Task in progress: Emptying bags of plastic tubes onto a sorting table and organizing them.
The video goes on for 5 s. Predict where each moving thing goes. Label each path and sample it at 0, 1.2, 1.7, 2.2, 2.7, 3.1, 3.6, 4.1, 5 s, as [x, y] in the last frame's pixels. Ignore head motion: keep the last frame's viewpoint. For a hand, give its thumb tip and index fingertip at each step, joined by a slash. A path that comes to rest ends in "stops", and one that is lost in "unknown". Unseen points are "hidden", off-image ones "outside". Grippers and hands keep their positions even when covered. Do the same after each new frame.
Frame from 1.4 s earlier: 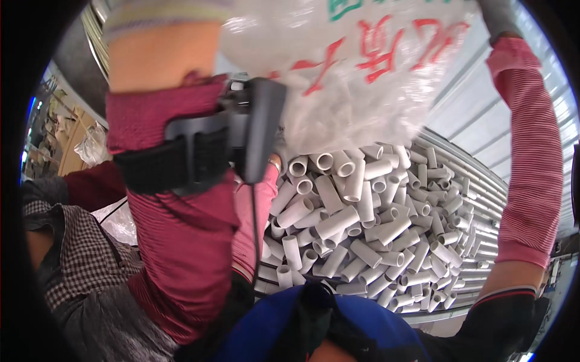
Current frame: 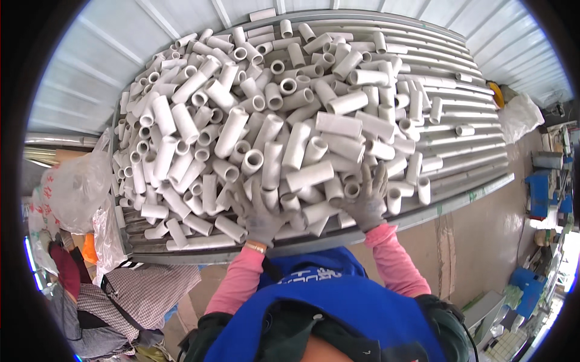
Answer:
short white plastic tube: hidden hidden hidden hidden hidden hidden [297, 217] [297, 217] [322, 224]
left hand: [294, 213]/[254, 181] [286, 81]/[284, 73] [218, 201]/[202, 189] [189, 232]/[173, 223] [171, 253]/[169, 242] [237, 243]/[237, 229] [253, 240]/[250, 222] [290, 231]/[262, 221] [318, 240]/[317, 216]
right hand: [333, 203]/[367, 164] [341, 70]/[342, 62] [317, 208]/[310, 178] [251, 243]/[241, 225] [262, 250]/[254, 233] [258, 258]/[252, 241] [388, 217]/[396, 201] [350, 222]/[351, 202] [394, 221]/[400, 203]

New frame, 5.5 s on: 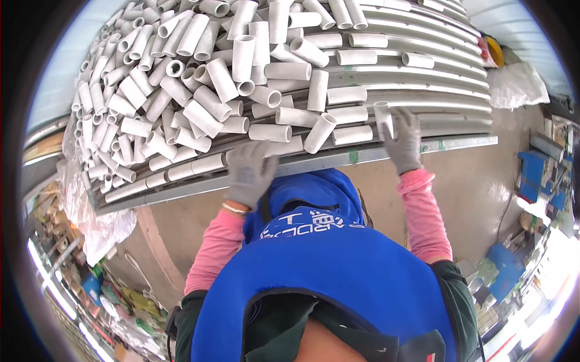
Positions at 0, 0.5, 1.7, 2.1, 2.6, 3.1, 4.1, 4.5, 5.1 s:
short white plastic tube: [384, 119] [416, 113] hidden hidden hidden hidden hidden hidden hidden
short white plastic tube: [347, 115] [347, 115] [347, 115] [347, 115] [354, 116] [379, 134] hidden hidden hidden
left hand: [274, 162]/[270, 140] [308, 157]/[315, 133] [190, 181]/[186, 173] [213, 143]/[184, 133] [240, 148]/[223, 131] [327, 108]/[312, 87] [333, 132]/[333, 120] [292, 156]/[285, 132] [134, 160]/[126, 167]
right hand: [387, 125]/[388, 110] [407, 122]/[420, 100] [310, 146]/[310, 134] [301, 139]/[301, 123] [366, 121]/[361, 102] [391, 141]/[389, 125] [420, 125]/[425, 121] [352, 114]/[354, 104] [307, 124]/[326, 101]

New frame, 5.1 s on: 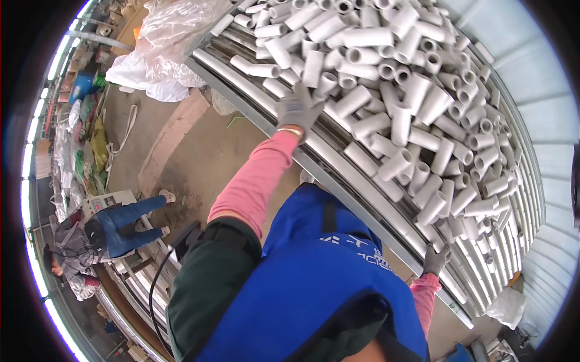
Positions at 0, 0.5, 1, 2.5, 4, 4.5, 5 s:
short white plastic tube: hidden hidden hidden hidden [444, 253] [453, 262] hidden
left hand: [324, 103]/[301, 91] [272, 92]/[264, 82] [264, 92]/[261, 86] [262, 77]/[258, 60] [416, 208]/[426, 193] [427, 253]/[439, 242] [373, 165]/[378, 138]
right hand: [431, 244]/[449, 243] [412, 224]/[439, 225] [426, 198]/[436, 196] [430, 241]/[434, 249] [438, 255]/[454, 243] [462, 279]/[468, 271] [440, 265]/[449, 256]

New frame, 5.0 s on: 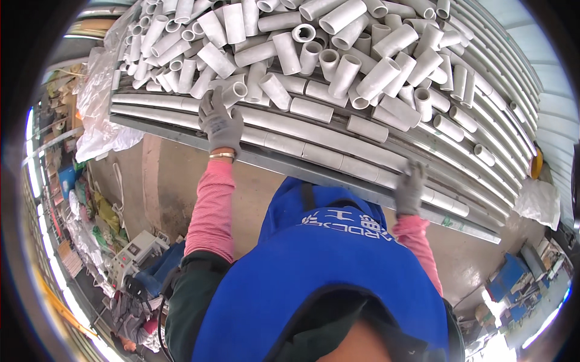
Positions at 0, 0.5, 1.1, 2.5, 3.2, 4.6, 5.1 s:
short white plastic tube: [232, 93] [267, 117] hidden hidden hidden hidden hidden
pair of short white plastic tubes: hidden hidden hidden hidden [175, 75] [180, 119] [180, 121]
short white plastic tube: hidden hidden hidden hidden hidden [454, 162] [400, 152]
left hand: [234, 109]/[217, 87] [271, 125]/[260, 107] [422, 176]/[432, 162] [376, 132]/[377, 117] [188, 81]/[164, 78] [183, 135]/[171, 105] [183, 137]/[171, 108]
right hand: [403, 174]/[409, 159] [350, 127]/[370, 122] [473, 198]/[477, 194] [443, 174]/[447, 163] [315, 118]/[322, 100] [461, 159]/[468, 162] [407, 142]/[417, 140]

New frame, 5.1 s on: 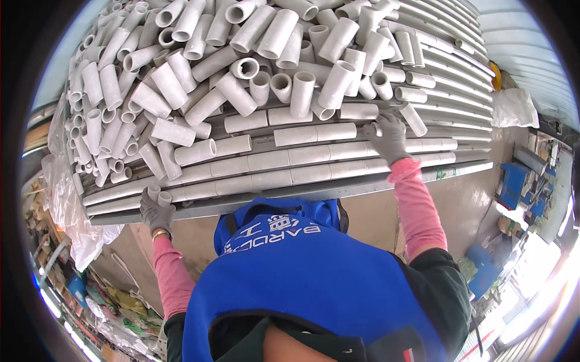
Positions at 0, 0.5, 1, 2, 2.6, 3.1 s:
pair of short white plastic tubes: [159, 195] [161, 192] [169, 199] [153, 204] [210, 174] [263, 140]
short white plastic tube: [373, 130] [392, 128] hidden hidden hidden hidden
short white plastic tube: [413, 119] [428, 130] hidden hidden hidden hidden
short white plastic tube: hidden hidden hidden [207, 151] [330, 132] [404, 129]
left hand: [170, 208]/[144, 187] [172, 203]/[146, 186] [179, 203]/[155, 186] [164, 209]/[143, 190] [222, 188]/[205, 151] [264, 153]/[261, 128]
right hand: [379, 122]/[386, 116] [434, 139]/[430, 123] [369, 118]/[374, 126] [195, 170]/[183, 153] [340, 143]/[343, 123] [383, 129]/[382, 117]

